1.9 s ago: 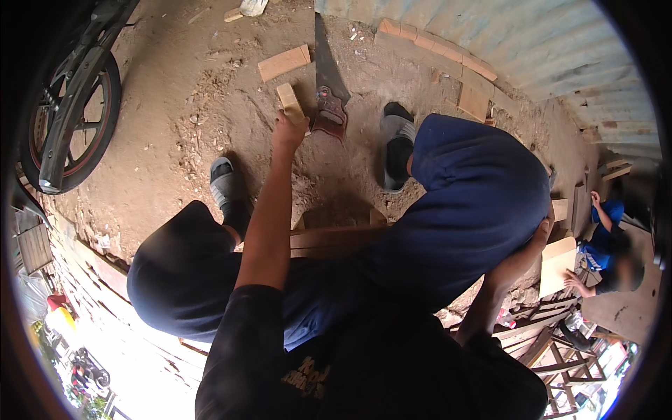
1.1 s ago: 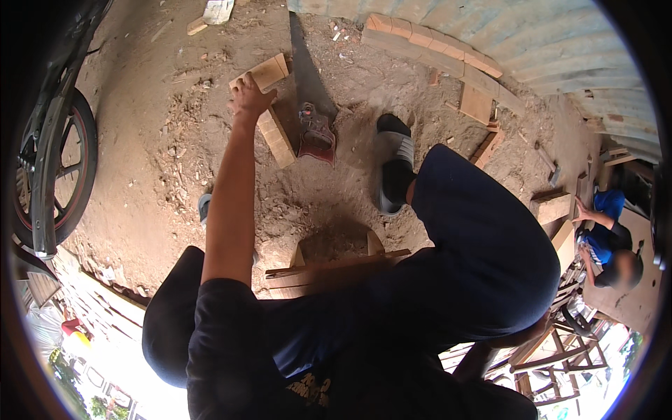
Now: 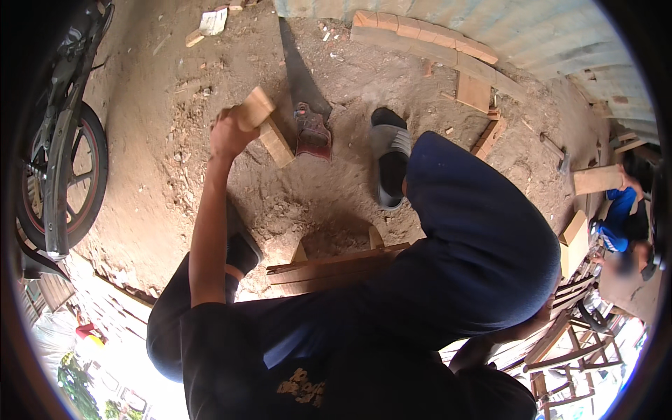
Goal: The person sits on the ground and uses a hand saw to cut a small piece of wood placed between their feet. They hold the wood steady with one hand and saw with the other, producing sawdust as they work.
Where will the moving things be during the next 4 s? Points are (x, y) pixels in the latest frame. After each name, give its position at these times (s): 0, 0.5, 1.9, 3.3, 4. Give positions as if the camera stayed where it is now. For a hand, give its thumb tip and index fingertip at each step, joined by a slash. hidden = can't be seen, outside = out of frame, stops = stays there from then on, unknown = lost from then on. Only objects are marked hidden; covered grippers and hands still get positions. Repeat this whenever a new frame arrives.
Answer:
hand saw with red handle: (307, 101) (307, 101) (307, 101) (307, 101) (311, 87)
wide flat wood block with a cut line: (250, 112) (239, 142) (230, 158) stops
long wooden plank with marked lines: (441, 55) (441, 55) (489, 83) (302, 194) (296, 182)
left hand: (255, 129)/(240, 107) (256, 141)/(220, 135) (244, 139)/(234, 135) (279, 200)/(272, 189) (269, 170)/(265, 170)
right hand: (549, 257)/(545, 240) (474, 102)/(484, 83) (475, 78)/(478, 51) (297, 189)/(300, 185) (317, 140)/(317, 131)

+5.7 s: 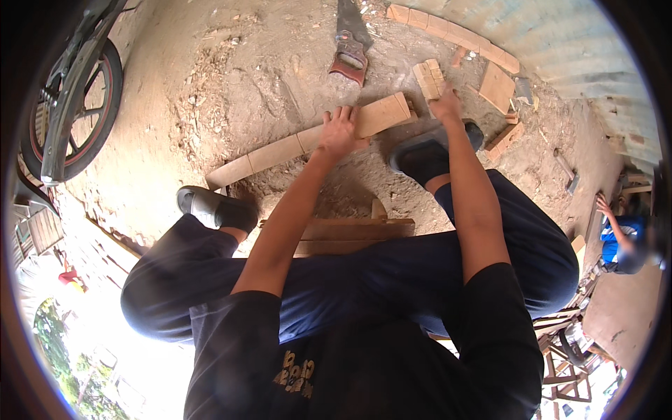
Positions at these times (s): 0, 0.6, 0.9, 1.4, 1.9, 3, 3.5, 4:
wide flat wood block with a cut line: (376, 118) (313, 99) (280, 81) (307, 110) (318, 122) (264, 88) (211, 107) (189, 111)
thick grooved wood block: (430, 83) (434, 85) (391, 70) (387, 76) (442, 82) (301, 122) (367, 85) (377, 89)
long wooden plank with marked lines: (307, 141) (285, 125) (265, 147) stops
left hand: (363, 141)/(354, 105) (303, 125)/(287, 96) (280, 113)/(254, 88) (294, 138)/(282, 105) (302, 143)/(295, 109) (273, 110)/(241, 96) (223, 118)/(201, 126) (200, 122)/(182, 132)
right hand: (429, 99)/(444, 82) (434, 101)/(448, 85) (403, 90)/(406, 70) (399, 93)/(403, 75) (436, 96)/(453, 87) (336, 124)/(315, 110) (377, 103)/(369, 76) (306, 144)/(295, 122)

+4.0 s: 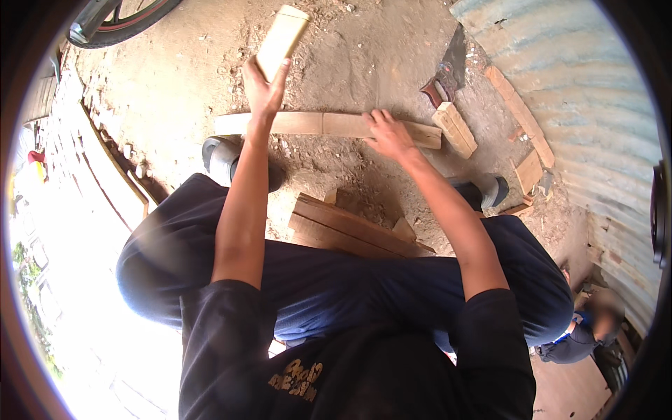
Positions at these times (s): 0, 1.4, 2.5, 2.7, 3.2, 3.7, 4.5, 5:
wide flat wood block with a cut line: (279, 43) (351, 33) (358, 84) (367, 82) (358, 96) (367, 100) (377, 99) (377, 108)
thick grooved wood block: (455, 129) (393, 104) (349, 116) (354, 111) (367, 113) hidden hidden hidden
long wooden plank with marked lines: (328, 124) (410, 111) stops
left hand: (289, 61)/(255, 58) (352, 62)/(312, 29) (355, 108)/(329, 72) (360, 106)/(339, 65) (345, 122)/(338, 83) (352, 109)/(352, 85) (373, 114)/(372, 88) (368, 124)/(372, 96)
right hand: (366, 140)/(366, 114) (400, 123)/(405, 95) (360, 124)/(356, 97) (359, 122)/(363, 90) (424, 135)/(442, 123) (488, 66)/(477, 57) outside (432, 149)/(424, 156)

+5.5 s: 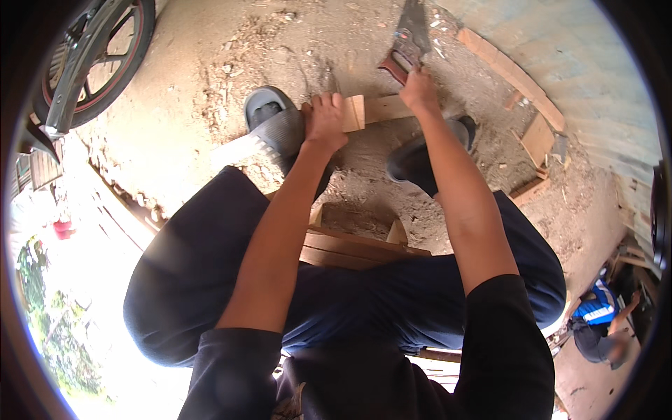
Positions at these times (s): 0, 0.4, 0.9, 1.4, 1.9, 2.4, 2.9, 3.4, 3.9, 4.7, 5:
hand saw with red handle: (410, 39) (409, 38) (411, 23) (429, 55) (381, 171) (379, 205) (388, 249) (384, 248) (386, 243) (398, 270) (398, 267)
left hand: (339, 134)/(334, 103) (340, 131)/(334, 100) (340, 122)/(333, 93) stops
right hand: (404, 86)/(415, 67) (387, 64)/(393, 56) (389, 55)/(406, 47) (424, 93)/(436, 87) (397, 221)/(393, 221) (381, 248)/(389, 252) (389, 294)/(394, 295) (383, 291)/(388, 288) (384, 285)/(390, 285) (397, 316)/(402, 321) (399, 316)/(403, 318)

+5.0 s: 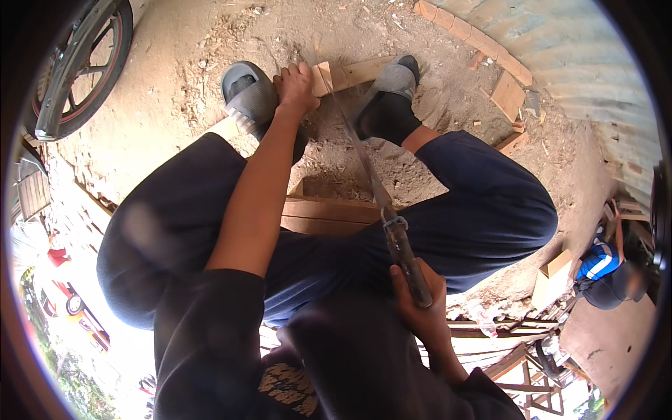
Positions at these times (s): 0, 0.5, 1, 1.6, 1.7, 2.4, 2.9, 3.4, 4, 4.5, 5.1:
hand saw with red handle: (377, 191) (359, 162) (376, 188) (362, 169) (374, 191) (372, 190) (357, 167) (375, 184) (373, 190) (363, 180) (367, 192)
right hand: (392, 265)/(397, 269) (368, 228)/(374, 231) (393, 262)/(396, 267) (376, 235)/(382, 240) (385, 258)/(392, 264) (382, 256)/(386, 261) (369, 228)/(377, 237) (385, 249)/(389, 255) (382, 255)/(389, 265) (373, 244)/(379, 257) (378, 254)/(383, 264)

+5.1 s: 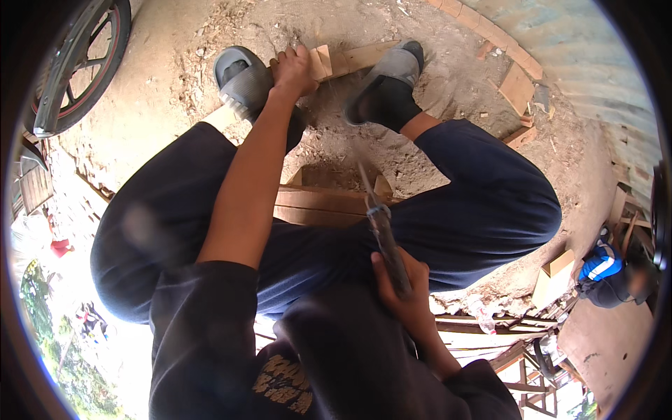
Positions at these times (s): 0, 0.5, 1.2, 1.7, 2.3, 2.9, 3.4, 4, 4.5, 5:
hand saw with red handle: (366, 184) (355, 136) (342, 104) (354, 138) (348, 125) (342, 95) (352, 142) (344, 105) (346, 129) (339, 94)
wide flat wood block with a cut line: (314, 64) (316, 58) (312, 53) (311, 55) (313, 56) (317, 52) (312, 54) (314, 54) (307, 52) (314, 52)
right hand: (374, 250)/(380, 260) (365, 205)/(367, 206) (355, 171)/(360, 178) (363, 193)/(365, 198) (358, 187)/(361, 193) (354, 157)/(358, 165) (356, 191)/(359, 195) (356, 162)/(357, 168) (355, 190)/(358, 190) (352, 160)/(354, 163)

